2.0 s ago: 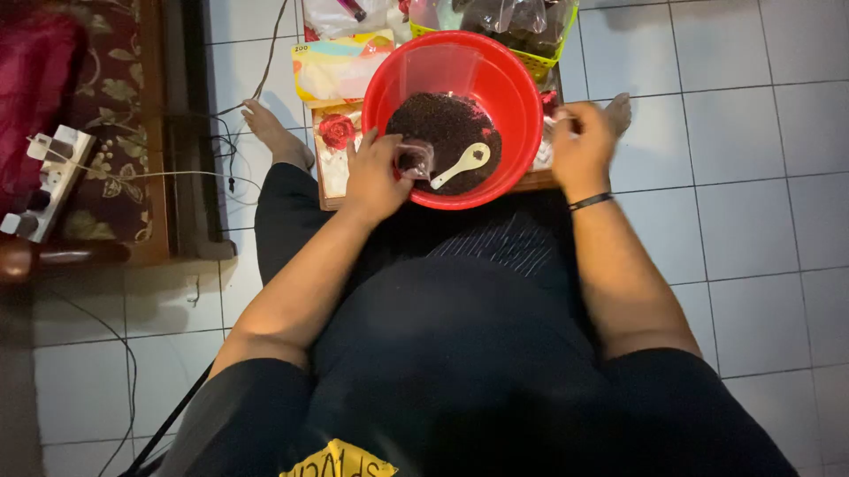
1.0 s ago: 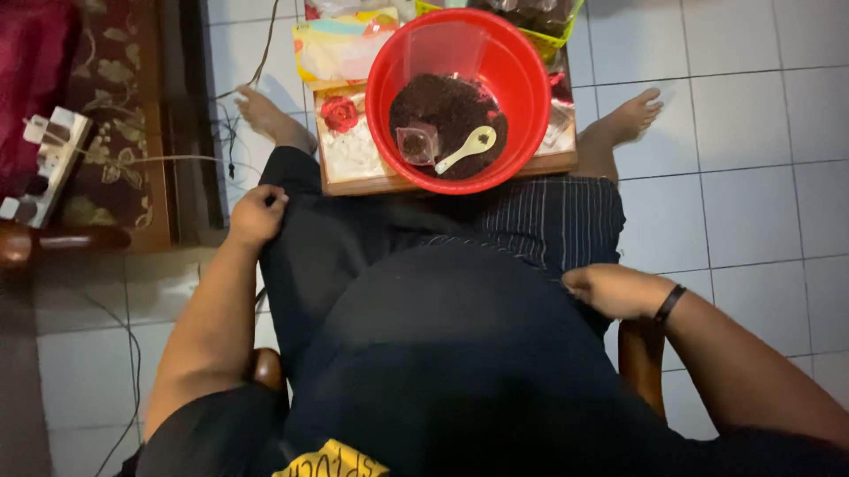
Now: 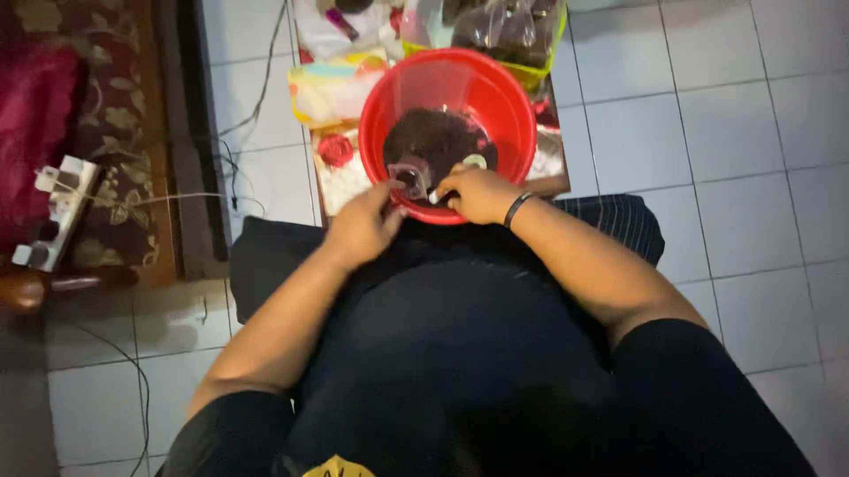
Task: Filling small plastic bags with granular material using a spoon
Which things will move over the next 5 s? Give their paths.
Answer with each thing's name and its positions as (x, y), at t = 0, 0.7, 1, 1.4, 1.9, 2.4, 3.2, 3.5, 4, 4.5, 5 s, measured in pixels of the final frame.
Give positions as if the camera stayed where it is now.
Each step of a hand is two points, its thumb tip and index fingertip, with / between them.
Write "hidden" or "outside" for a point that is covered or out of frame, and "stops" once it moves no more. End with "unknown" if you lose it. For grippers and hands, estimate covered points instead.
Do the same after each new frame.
small clear plastic bag: (410, 178) (408, 164) (416, 148) (425, 159) stops
pale yellow plastic spoon: (456, 178) (460, 182) (456, 171) (464, 155) (485, 159) (483, 116) (480, 162) (490, 125) (468, 176) (498, 134) (475, 148)
left hand: (403, 212)/(402, 185) (403, 185)/(401, 178) (404, 165)/(404, 160) (420, 180)/(420, 179) (423, 176)/(426, 173) (425, 173)/(428, 170) (425, 177)/(426, 171) stops
right hand: (447, 205)/(441, 198) (452, 197)/(447, 193) (458, 178)/(457, 170) (467, 172)/(467, 172) (499, 150)/(498, 144) (500, 118)/(498, 114) (489, 157)/(485, 153) (516, 123)/(510, 119) (471, 182)/(466, 178) (524, 123)/(516, 126) (480, 160)/(476, 157)

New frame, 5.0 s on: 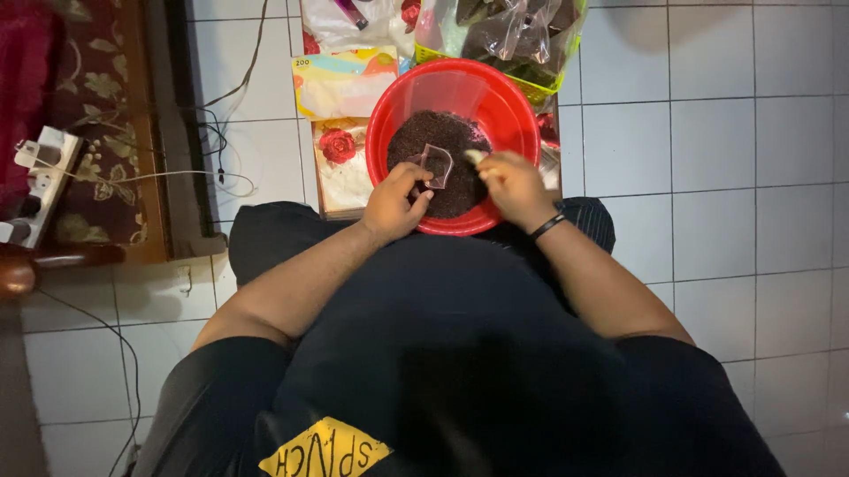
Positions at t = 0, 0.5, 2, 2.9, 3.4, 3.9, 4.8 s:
pale yellow plastic spoon: (479, 162) (486, 170) (493, 145) (505, 151) (485, 169) (487, 170) (471, 191)
right hand: (483, 174)/(479, 170) (509, 163)/(502, 158) (517, 145)/(510, 141) (531, 143)/(523, 142) (487, 174)/(485, 170) (507, 159)/(501, 158) (479, 187)/(474, 183)

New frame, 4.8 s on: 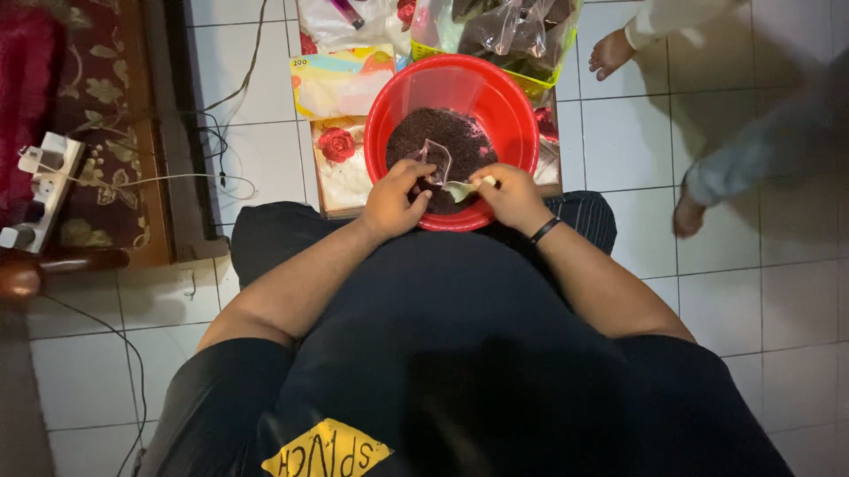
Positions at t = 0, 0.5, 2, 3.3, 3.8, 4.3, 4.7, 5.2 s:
pale yellow plastic spoon: (470, 187) (495, 139) (484, 177) (500, 150) (479, 171) (481, 170) (496, 139) (465, 190)
right hand: (477, 183)/(472, 179) (518, 136)/(509, 131) (485, 175)/(483, 171) (510, 143)/(508, 140) (474, 175)/(472, 171) (486, 162)/(486, 158) (505, 137)/(501, 132) (455, 194)/(453, 190)

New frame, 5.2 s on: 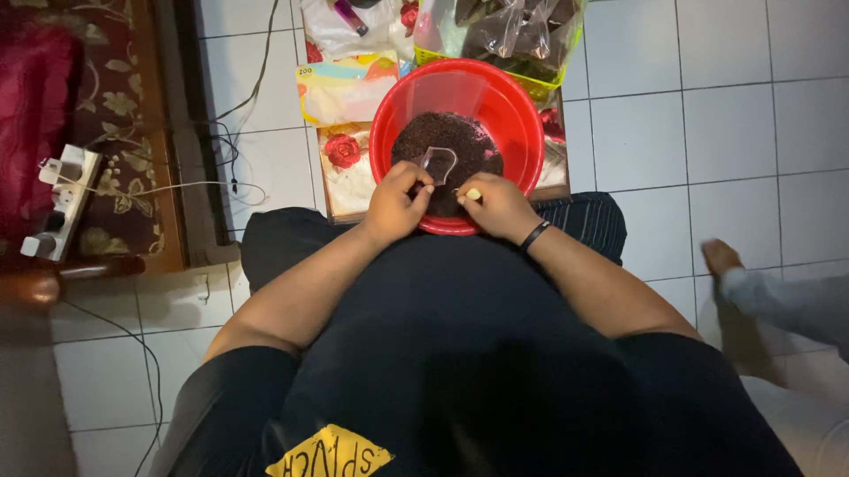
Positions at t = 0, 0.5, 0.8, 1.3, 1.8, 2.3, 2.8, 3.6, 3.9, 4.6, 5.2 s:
small clear plastic bag: (439, 166) (436, 164) (434, 163) (437, 169) (432, 169) (433, 167) (443, 174) (434, 168) (443, 182) (445, 190) (444, 189)
pale yellow plastic spoon: (470, 195) (499, 147) (497, 146) (460, 184) (452, 186) (463, 173) (477, 159) (469, 179) (468, 187) stops
left hand: (431, 187)/(430, 182) (426, 186)/(428, 177) (424, 186)/(426, 174) (430, 198)/(414, 131) (433, 196)/(430, 152) (438, 190)/(431, 153) (453, 209)/(455, 159) (452, 191)/(442, 148) (453, 199)/(444, 170) (441, 182)/(440, 174) (446, 216)/(445, 194)
right hand: (460, 198)/(457, 194) (512, 143)/(509, 138) (501, 148)/(496, 142) (448, 189)/(443, 180) (442, 192)/(436, 187) (450, 179)/(450, 178) (463, 170)/(467, 169) (459, 183)/(452, 174) (460, 195)/(461, 195) stops

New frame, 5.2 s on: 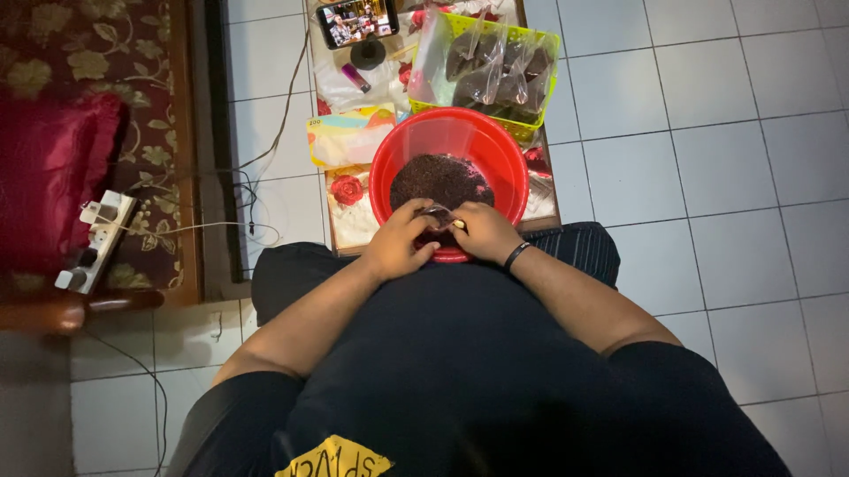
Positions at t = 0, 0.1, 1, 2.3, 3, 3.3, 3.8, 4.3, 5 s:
pale yellow plastic spoon: (459, 224) (459, 224) (474, 215) (471, 220) (492, 171) (477, 214) (484, 210) (495, 176) (470, 223)
left hand: (438, 243)/(435, 223) (430, 236)/(431, 219) (419, 212)/(419, 214) (431, 220)/(429, 219) (431, 219)/(430, 216) (432, 220)/(431, 216) stops
right hand: (451, 229)/(453, 224) (451, 230)/(452, 223) (476, 208)/(475, 204) (469, 220)/(469, 213) (499, 171)/(496, 168) (475, 214)/(473, 207) (486, 198)/(489, 195) (503, 173)/(499, 170) (473, 217)/(472, 213)

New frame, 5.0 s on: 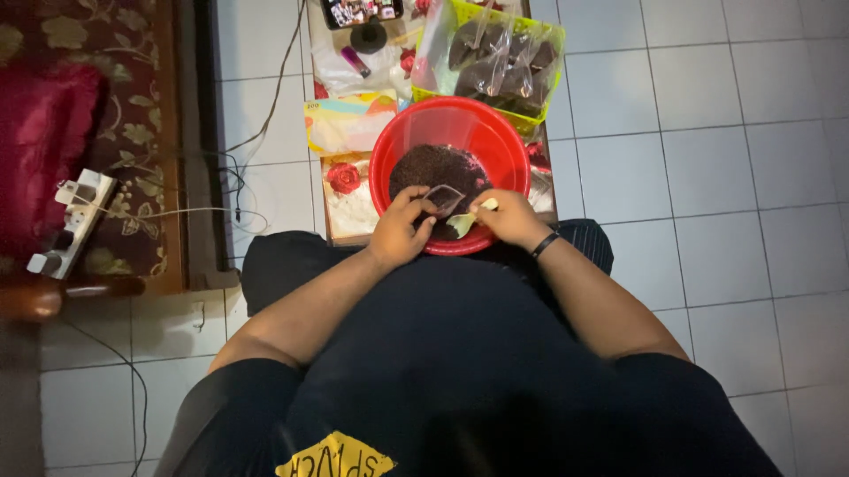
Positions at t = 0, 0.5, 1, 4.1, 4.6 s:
small clear plastic bag: (443, 200) (446, 199) (446, 204) (459, 197) (462, 200)
pale yellow plastic spoon: (471, 216) (496, 175) (493, 191) hidden hidden
right hand: (475, 209)/(473, 206) (504, 176)/(499, 169) (495, 188)/(495, 184) (475, 208)/(476, 203) (476, 209)/(476, 205)

